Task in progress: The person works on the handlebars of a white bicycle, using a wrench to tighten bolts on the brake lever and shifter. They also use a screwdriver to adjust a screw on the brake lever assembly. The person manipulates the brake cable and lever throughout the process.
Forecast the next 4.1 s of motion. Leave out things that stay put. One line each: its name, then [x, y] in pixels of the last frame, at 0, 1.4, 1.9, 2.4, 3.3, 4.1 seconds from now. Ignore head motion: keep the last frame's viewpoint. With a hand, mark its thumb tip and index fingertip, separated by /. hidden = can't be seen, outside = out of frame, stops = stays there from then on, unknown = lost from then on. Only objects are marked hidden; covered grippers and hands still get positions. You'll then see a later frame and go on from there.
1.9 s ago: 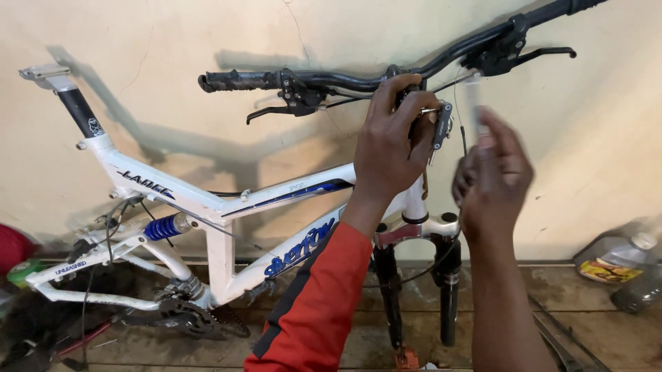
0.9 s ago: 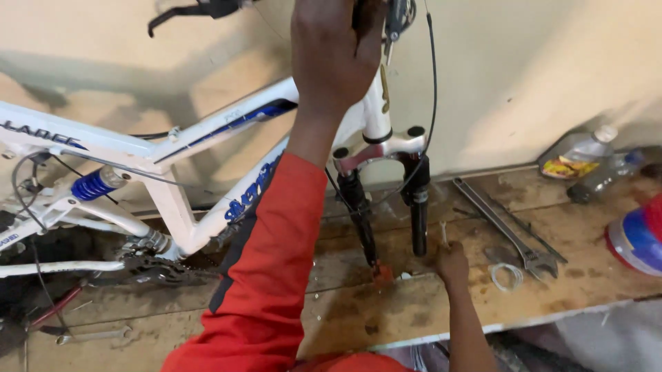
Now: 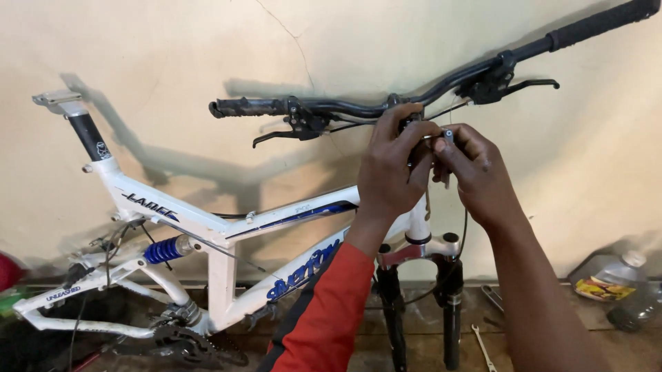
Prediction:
folding hex key multi-tool: [447, 153] [432, 140] [447, 140] [451, 142] [453, 141] [453, 133]
left hand: [425, 143]/[438, 131] [391, 126]/[414, 114] [397, 138]/[417, 117] [400, 140]/[421, 119] [404, 144]/[425, 123] [447, 150]/[428, 121]
right hand: [439, 138]/[426, 137] [437, 122]/[429, 146] [432, 159]/[422, 149] [447, 168]/[437, 156] [435, 157]/[442, 144] [467, 123]/[448, 125]

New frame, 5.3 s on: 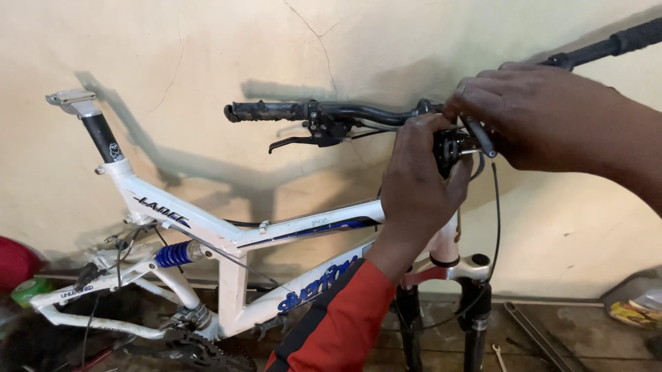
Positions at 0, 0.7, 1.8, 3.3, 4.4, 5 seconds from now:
folding hex key multi-tool: [478, 135] [482, 112] [499, 127] [472, 159] [483, 162] [481, 152]
left hand: [461, 159]/[445, 124] [455, 151]/[425, 126] [458, 154]/[436, 113] [446, 164]/[439, 114] [443, 168]/[445, 116] [442, 170]/[445, 113]
right hand: [497, 130]/[457, 121] [461, 127]/[469, 107] [503, 58]/[478, 85] [471, 159]/[457, 172] [500, 153]/[499, 171] [477, 161]/[467, 136]

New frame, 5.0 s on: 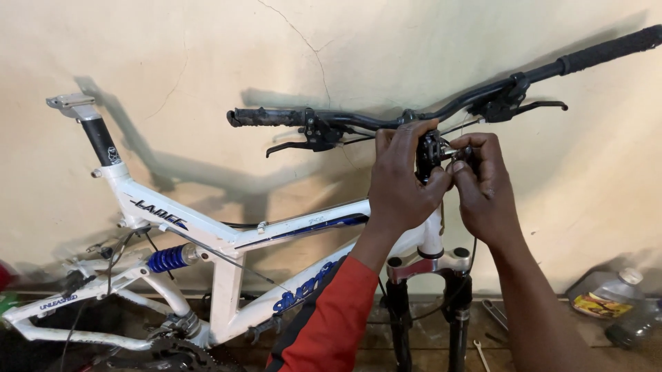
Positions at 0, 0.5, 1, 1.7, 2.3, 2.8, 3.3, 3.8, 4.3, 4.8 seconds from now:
folding hex key multi-tool: [467, 157] [472, 154] [473, 156] [625, 118] [499, 238] [439, 272] [429, 266] [439, 265] stops
left hand: [435, 172]/[437, 123] [435, 171]/[438, 123] [437, 167]/[441, 126] [441, 163]/[443, 128] [440, 122]/[441, 115] [444, 115]/[426, 131] [424, 118]/[430, 125] [428, 120]/[425, 132] [412, 106]/[406, 122] [449, 135]/[415, 144]
right hand: [463, 164]/[454, 144] [451, 151]/[448, 156] [452, 151]/[448, 158] [615, 94]/[607, 109] [492, 232]/[467, 226] [426, 262]/[416, 253] [414, 254]/[408, 255] [413, 253]/[441, 234] [413, 250]/[430, 242] [416, 255]/[432, 244]

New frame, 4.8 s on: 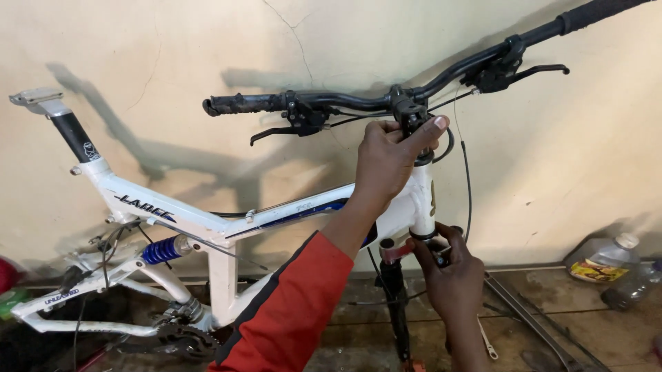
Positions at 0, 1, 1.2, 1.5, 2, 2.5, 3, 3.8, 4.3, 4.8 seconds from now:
folding hex key multi-tool: [440, 249] [475, 254] [499, 229] [507, 222] [507, 124] [499, 145] [480, 157] [469, 209] [460, 259] [419, 278]
white bicycle frame with black handlebars: [295, 212] [306, 216] [311, 201] [311, 202] [310, 200] [311, 203] [300, 196] [301, 185] [303, 184] [290, 185]
left hand: [440, 121]/[406, 128] [446, 121]/[433, 133] [446, 120]/[433, 129] [447, 120]/[431, 131] [448, 121]/[431, 131] [449, 121]/[430, 136] [445, 122]/[419, 128] [429, 126]/[435, 97] [427, 124]/[433, 98] [420, 152]/[426, 92]
right hand: [412, 243]/[429, 229] [448, 251]/[444, 227] [478, 233]/[489, 210] [500, 239]/[498, 210] [482, 144]/[476, 115] [488, 170]/[503, 142] [464, 177]/[477, 154] [482, 217]/[480, 192] [460, 277]/[456, 235] [418, 291]/[422, 259]

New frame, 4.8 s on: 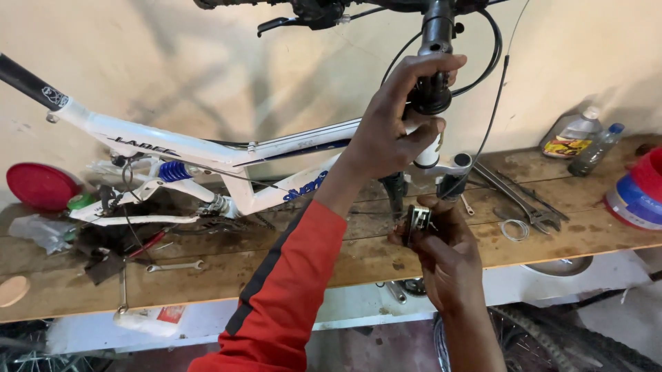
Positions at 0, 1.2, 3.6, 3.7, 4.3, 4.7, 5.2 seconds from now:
folding hex key multi-tool: [417, 224] [453, 250] hidden hidden [460, 148] [441, 153] [441, 175]
white bicycle frame with black handlebars: [297, 144] [303, 163] [313, 197] [315, 196] [312, 141] [306, 140] [300, 129]
left hand: [436, 122]/[455, 67] [489, 105]/[442, 54] [510, 168]/[474, 105] [498, 165]/[474, 94] [457, 49]/[440, 17] [452, 51]/[443, 30] [453, 76]/[443, 70]
right hand: [415, 236]/[421, 206] [471, 226]/[449, 234] [469, 307]/[472, 311] [472, 237]/[478, 244] [432, 141]/[439, 121] [415, 144]/[427, 143] [417, 160]/[433, 148]

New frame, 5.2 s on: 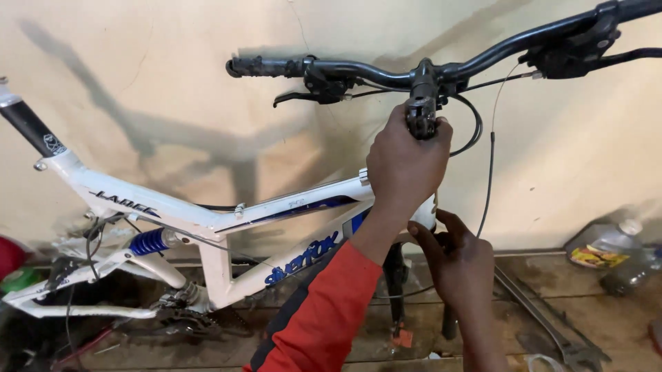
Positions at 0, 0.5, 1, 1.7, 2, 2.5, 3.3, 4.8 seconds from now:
folding hex key multi-tool: [444, 241] [448, 249] [443, 283] [381, 359] [394, 358] [399, 361] outside hidden
white bicycle frame with black handlebars: [293, 205] [288, 199] [273, 204] stops
left hand: [441, 124]/[431, 126] [444, 135]/[421, 134] [399, 204]/[391, 190] [375, 361]/[378, 349] [390, 365]/[381, 349] [390, 370]/[384, 358] outside outside
right hand: [414, 227]/[431, 220] [417, 232]/[434, 216] [427, 270]/[441, 264] [382, 368]/[380, 349] outside/[401, 351] outside/[404, 371] outside outside

